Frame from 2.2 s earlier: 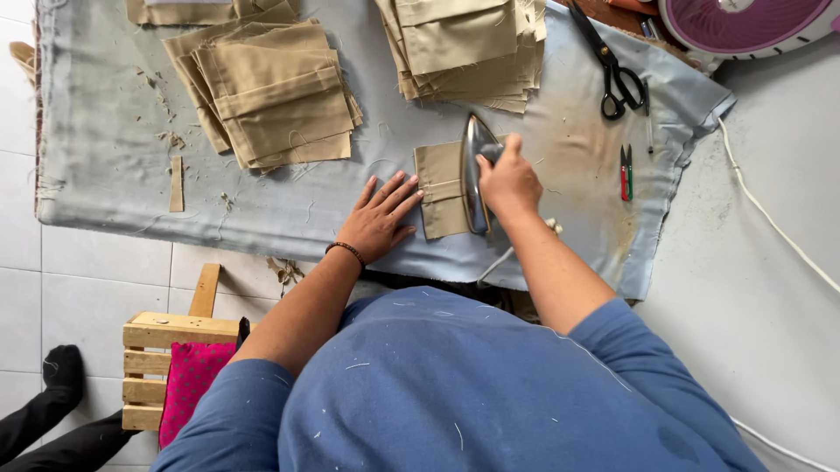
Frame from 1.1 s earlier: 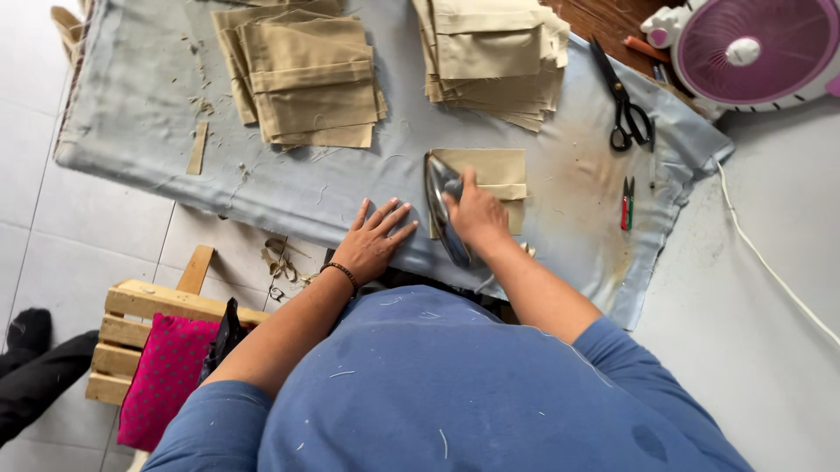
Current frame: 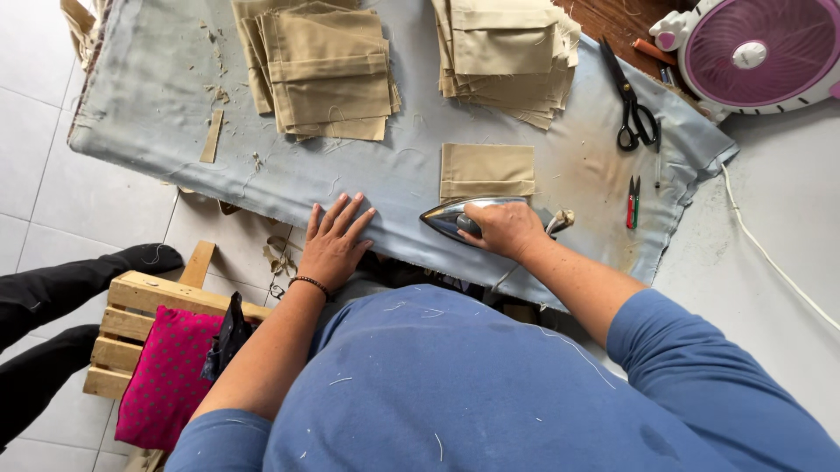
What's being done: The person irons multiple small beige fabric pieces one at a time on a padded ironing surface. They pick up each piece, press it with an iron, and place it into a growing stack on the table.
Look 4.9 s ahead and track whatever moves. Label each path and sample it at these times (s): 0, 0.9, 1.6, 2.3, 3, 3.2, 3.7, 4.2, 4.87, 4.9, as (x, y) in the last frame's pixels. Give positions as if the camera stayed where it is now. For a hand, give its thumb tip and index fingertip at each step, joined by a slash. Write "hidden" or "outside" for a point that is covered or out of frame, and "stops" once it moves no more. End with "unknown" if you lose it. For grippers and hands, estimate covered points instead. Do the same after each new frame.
steel clothes iron: (475, 219) (483, 218) (536, 230) (512, 212) (573, 204) (574, 204) (574, 203) (569, 208) (568, 237) (568, 238)
beige pleated fabric piece: (487, 185) (487, 185) (487, 185) (492, 184) (553, 147) (601, 46) (498, 21) (500, 31) stops
beige pleated fabric piece: (328, 69) (328, 69) (328, 69) (328, 69) (328, 69) (328, 69) (328, 69) (323, 74) (564, 172) (568, 174)
left hand: (370, 244)/(373, 211) (370, 244)/(373, 211) (368, 244)/(373, 209) (445, 217)/(447, 198) (539, 139)/(534, 127) (587, 43)/(602, 3) (448, 31)/outside (287, 80)/(260, 76) (528, 164)/(541, 130) (533, 165)/(545, 131)
right hand: (463, 236)/(477, 221) (472, 236)/(487, 221) (524, 230)/(547, 222) (507, 203)/(528, 200) (579, 190)/(603, 196) (580, 190)/(602, 201) (580, 189)/(604, 197) (577, 195)/(602, 201) (580, 213)/(602, 218) (581, 213)/(602, 219)

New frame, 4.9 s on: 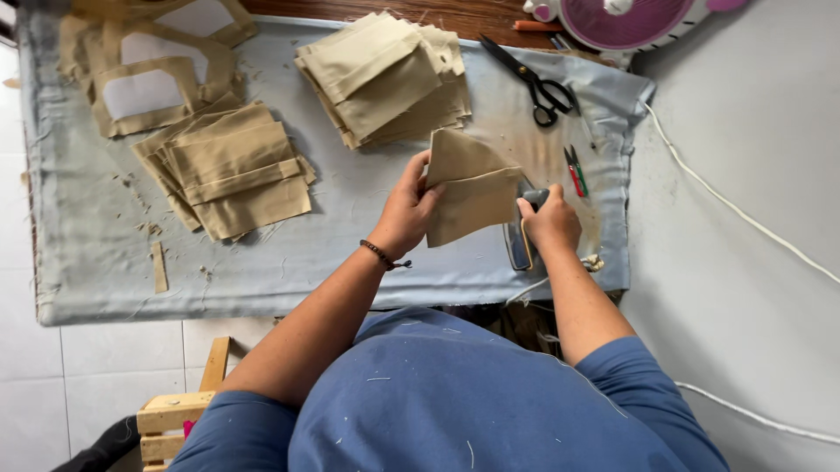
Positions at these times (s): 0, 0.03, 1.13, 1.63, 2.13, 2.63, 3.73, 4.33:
steel clothes iron: (522, 228) (523, 230) (449, 217) (438, 233) (406, 228) (400, 243) (456, 230) (384, 251)
beige pleated fabric piece: (472, 186) (477, 186) (415, 229) stops
left hand: (439, 189)/(438, 154) (444, 188)/(442, 153) (376, 242)/(372, 219) (375, 244)/(371, 224) (374, 244)/(371, 224) (371, 245)/(374, 223) (363, 246)/(369, 227) (341, 243)/(347, 230)
right hand: (524, 202)/(548, 199) (525, 203)/(548, 200) (445, 206)/(466, 195) (432, 225)/(450, 216) (402, 219)/(421, 209) (399, 235)/(421, 229) (461, 216)/(486, 216) (379, 243)/(401, 236)

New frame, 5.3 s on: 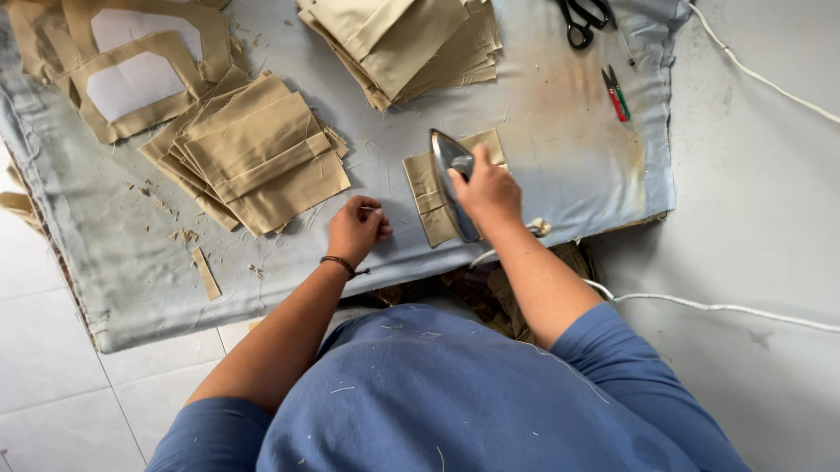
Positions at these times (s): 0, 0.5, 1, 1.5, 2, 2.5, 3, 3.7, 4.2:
steel clothes iron: (455, 184) (516, 150) (558, 141) (558, 132) (556, 136) (544, 142) (519, 165) (556, 168) (482, 199)
beige pleated fabric piece: (459, 186) (467, 182) (490, 6) (394, 4) stops
beige pleated fabric piece: (269, 164) (269, 164) (269, 164) (269, 164) (269, 164) (274, 167) (295, 151) (450, 187) (447, 190)
left hand: (380, 213)/(381, 209) (435, 199)/(417, 194) (475, 1)/outside (356, 6)/(320, 9) (321, 69)/(305, 53) (236, 186)/(208, 188) (279, 172)/(265, 160) (421, 198)/(392, 173) (410, 234)/(419, 205)
right hand: (451, 175)/(473, 164) (516, 138)/(541, 126) (560, 126)/(584, 122) (558, 120)/(582, 114) (558, 120)/(585, 112) (553, 121)/(582, 115) (526, 146)/(553, 141) (560, 151)/(586, 142) (478, 191)/(498, 177)

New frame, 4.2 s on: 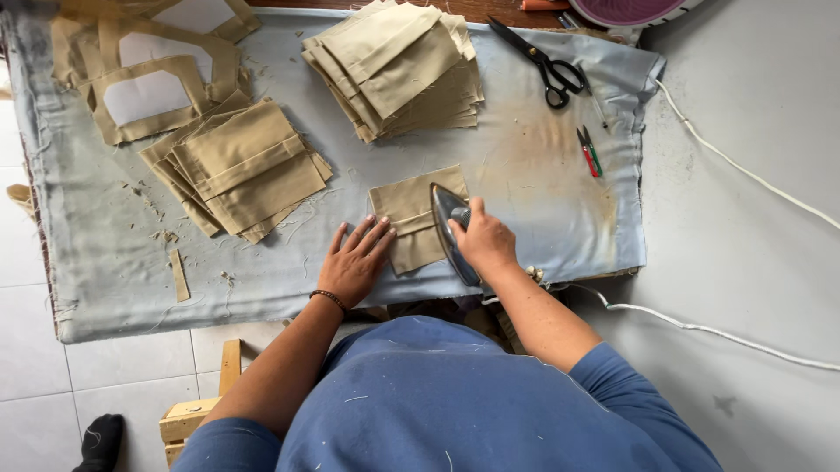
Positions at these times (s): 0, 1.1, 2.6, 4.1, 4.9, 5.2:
steel clothes iron: (454, 232) (414, 247) (450, 196) (399, 235) stops
left hand: (383, 259)/(394, 231) (369, 268)/(383, 244) (386, 263)/(381, 241) (354, 286)/(336, 239) stops
right hand: (451, 224)/(472, 214) (410, 241)/(433, 232) (445, 184)/(469, 170) (395, 225)/(415, 215) stops

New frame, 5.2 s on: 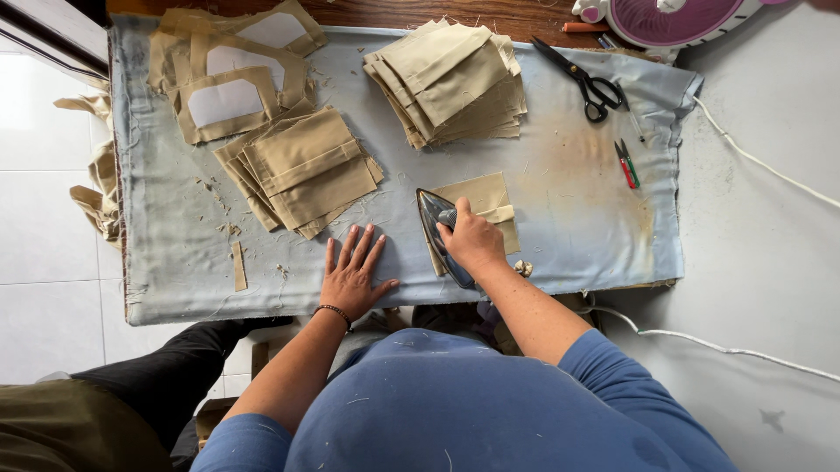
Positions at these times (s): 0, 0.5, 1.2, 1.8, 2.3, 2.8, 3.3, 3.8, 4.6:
steel clothes iron: (444, 236) (444, 237) (442, 235) (443, 233) (443, 233) (444, 235) (444, 227) (493, 202) (464, 257)
left hand: (400, 284)/(384, 237) (400, 283)/(384, 238) (397, 282)/(381, 237) (396, 278)/(380, 232) (397, 280)/(383, 235) (400, 282)/(385, 237) (400, 281)/(385, 236) (435, 269)/(434, 236) (375, 253)/(372, 242)
right hand: (440, 228)/(460, 218) (439, 228)/(460, 218) (437, 226)/(458, 217) (438, 222)/(459, 216) (440, 224)/(459, 217) (440, 227)/(459, 218) (438, 217)/(458, 207) (488, 191)/(508, 179) (458, 282)/(452, 260)

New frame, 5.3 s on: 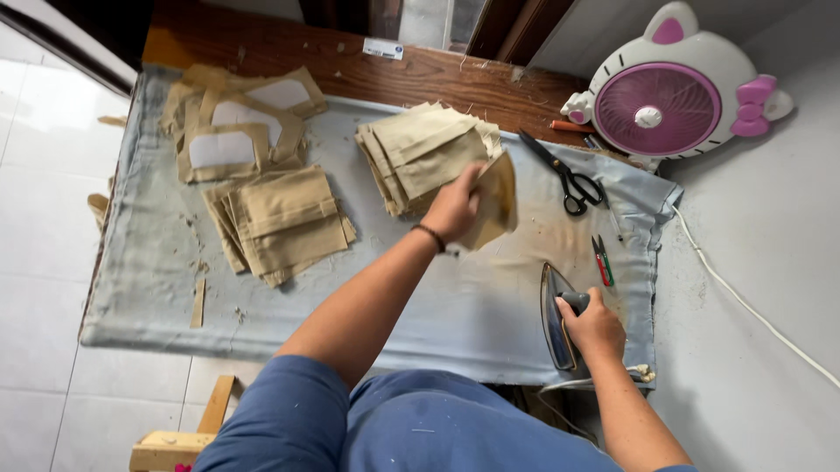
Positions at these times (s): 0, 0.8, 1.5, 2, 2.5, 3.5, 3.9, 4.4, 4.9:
steel clothes iron: (562, 316) (539, 299) (515, 299) (513, 301) (516, 297) (456, 283) (489, 279) (470, 287) (432, 291)
beige pleated fabric piece: (491, 202) (421, 152) stops
beige pleated fabric piece: (287, 220) (299, 218) (362, 239) (444, 297) stops
left hand: (480, 190)/(486, 170) (268, 233)/(245, 228) (356, 253)/(347, 228) (446, 399)/(463, 346) (426, 449)/(448, 395) (394, 319)/(398, 302) (409, 315)/(415, 275) (406, 322)/(412, 274) (378, 328)/(381, 285)
right hand: (558, 302)/(586, 304) (540, 285)/(570, 284) (513, 284)/(538, 281) (511, 286)/(537, 276) (513, 287)/(540, 278) (448, 270)/(471, 262) (487, 266)/(511, 262) (472, 272)/(494, 270) (431, 279)/(453, 274)

